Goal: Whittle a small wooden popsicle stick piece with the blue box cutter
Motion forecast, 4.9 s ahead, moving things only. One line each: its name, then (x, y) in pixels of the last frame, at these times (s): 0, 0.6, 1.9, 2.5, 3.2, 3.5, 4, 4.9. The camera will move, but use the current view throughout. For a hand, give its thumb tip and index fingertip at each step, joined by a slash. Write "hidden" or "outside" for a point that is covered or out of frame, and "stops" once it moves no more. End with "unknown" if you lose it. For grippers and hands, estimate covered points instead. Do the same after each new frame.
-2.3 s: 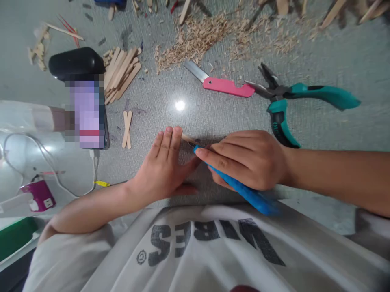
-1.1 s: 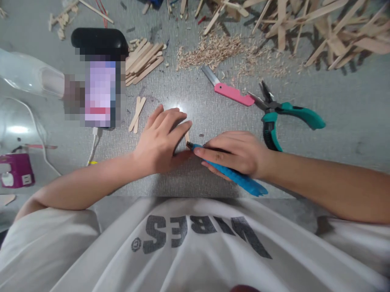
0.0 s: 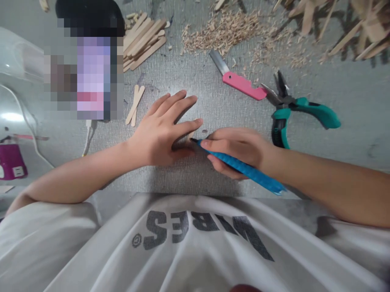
blue box cutter: (238, 165) (240, 164) (245, 156) (248, 155) (253, 157) (260, 158) (259, 148) (257, 127)
small wooden popsicle stick: (190, 139) (191, 138) (190, 139) (190, 138) (187, 136) (187, 134) (186, 132) (178, 109)
left hand: (191, 154)/(200, 126) (192, 154)/(200, 126) (193, 157)/(203, 122) (192, 157)/(204, 124) (189, 156)/(200, 121) (191, 158)/(198, 121) (190, 157)/(192, 118) (191, 131)/(184, 110)
right hand: (201, 149)/(216, 157) (205, 153)/(206, 156) (213, 150)/(203, 142) (215, 148)/(204, 144) (215, 149)/(206, 143) (217, 152)/(208, 138) unknown

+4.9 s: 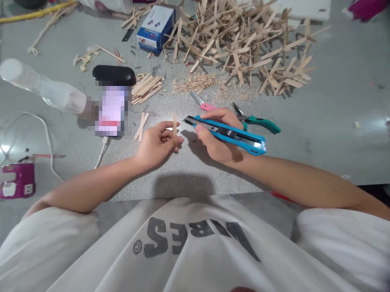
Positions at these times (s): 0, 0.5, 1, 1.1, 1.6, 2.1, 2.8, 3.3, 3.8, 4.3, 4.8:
blue box cutter: (225, 133) (221, 145) (215, 151) (215, 151) (214, 152) (214, 156) (217, 149) (219, 140) stops
left hand: (186, 141)/(179, 128) (189, 136)/(180, 133) (188, 133)/(182, 137) (189, 133)/(182, 137) (192, 132)/(180, 141) (191, 135)/(179, 146) (192, 132)/(180, 141) (190, 130)/(181, 138) stops
right hand: (194, 130)/(197, 122) (194, 149)/(190, 132) (187, 149)/(182, 143) (186, 150)/(182, 144) (186, 150)/(182, 146) (189, 148)/(188, 147) (191, 143)/(189, 143) (192, 144)/(189, 132) unknown

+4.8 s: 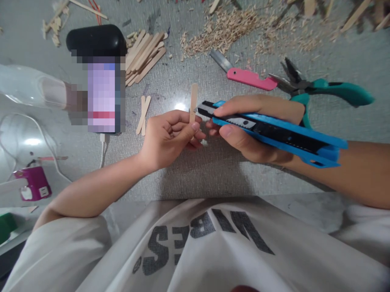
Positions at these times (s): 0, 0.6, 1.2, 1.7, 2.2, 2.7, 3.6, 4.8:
blue box cutter: (266, 135) (267, 136) (259, 148) (266, 148) (274, 133) (268, 133) (260, 150) (265, 142)
left hand: (216, 120)/(200, 127) (215, 120)/(198, 129) (214, 123)/(195, 134) (216, 127)/(198, 138) (213, 122)/(199, 129) (218, 121)/(201, 129) (213, 124)/(196, 137) (213, 126)/(198, 134)

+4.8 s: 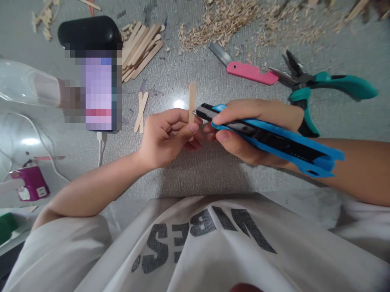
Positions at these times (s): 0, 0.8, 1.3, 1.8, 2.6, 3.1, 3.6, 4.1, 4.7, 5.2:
blue box cutter: (266, 138) (268, 135) (269, 134) (262, 151) (266, 147) (268, 134) (273, 128) (256, 150) (270, 130) (269, 121)
left hand: (213, 122)/(197, 130) (211, 121)/(200, 127) (213, 119)/(198, 126) (209, 123)/(198, 134) (212, 125)/(197, 134) (210, 121)/(198, 127) (209, 120)/(197, 126) (214, 121)/(197, 133) (211, 117)/(197, 128) (210, 116)/(198, 122)

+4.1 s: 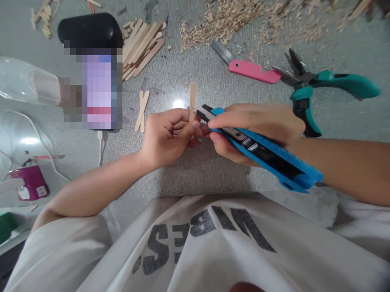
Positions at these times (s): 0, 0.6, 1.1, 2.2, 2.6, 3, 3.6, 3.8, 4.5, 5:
blue box cutter: (259, 149) (274, 128) (273, 119) (259, 155) (260, 157) (268, 152) (272, 131) (272, 134) (264, 140) (276, 135)
left hand: (216, 120)/(198, 132) (213, 116)/(199, 127) (212, 114)/(199, 121) (210, 125)/(197, 136) (217, 130)/(195, 140) (220, 124)/(198, 135) (216, 118)/(201, 124) (216, 115)/(198, 122) (221, 116)/(193, 127) (216, 119)/(198, 123)
right hand: (211, 135)/(205, 136) (214, 130)/(212, 112) (216, 119)/(210, 105) (209, 138)/(205, 140) (211, 141)/(204, 144) (215, 135)/(211, 141) (218, 128)/(216, 116) (217, 130)/(212, 123) (213, 134)/(208, 128) (221, 130)/(216, 123)

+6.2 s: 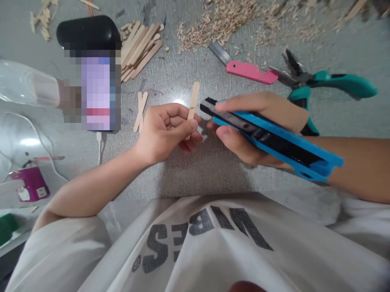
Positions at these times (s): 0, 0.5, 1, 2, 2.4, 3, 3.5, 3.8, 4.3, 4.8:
blue box cutter: (270, 138) (248, 139) (277, 144) (277, 137) (272, 139) (282, 128) (283, 124) (283, 125) (281, 126) (276, 134)
left hand: (212, 121)/(196, 125) (208, 112)/(189, 122) (205, 114)/(196, 127) (215, 131)/(192, 133) (215, 121)/(188, 131) (212, 114)/(190, 128) (211, 119)/(193, 127) (211, 118)/(192, 129) (205, 119)/(191, 130) (203, 118)/(190, 130)
right hand: (214, 133)/(213, 111) (207, 137)/(203, 119) (219, 150)/(206, 124) (209, 147)/(212, 121) (206, 148)/(213, 121) (212, 140)/(215, 114) (210, 134)/(213, 114) (211, 134)/(215, 113) (208, 138)/(212, 114) (207, 137)/(209, 118)

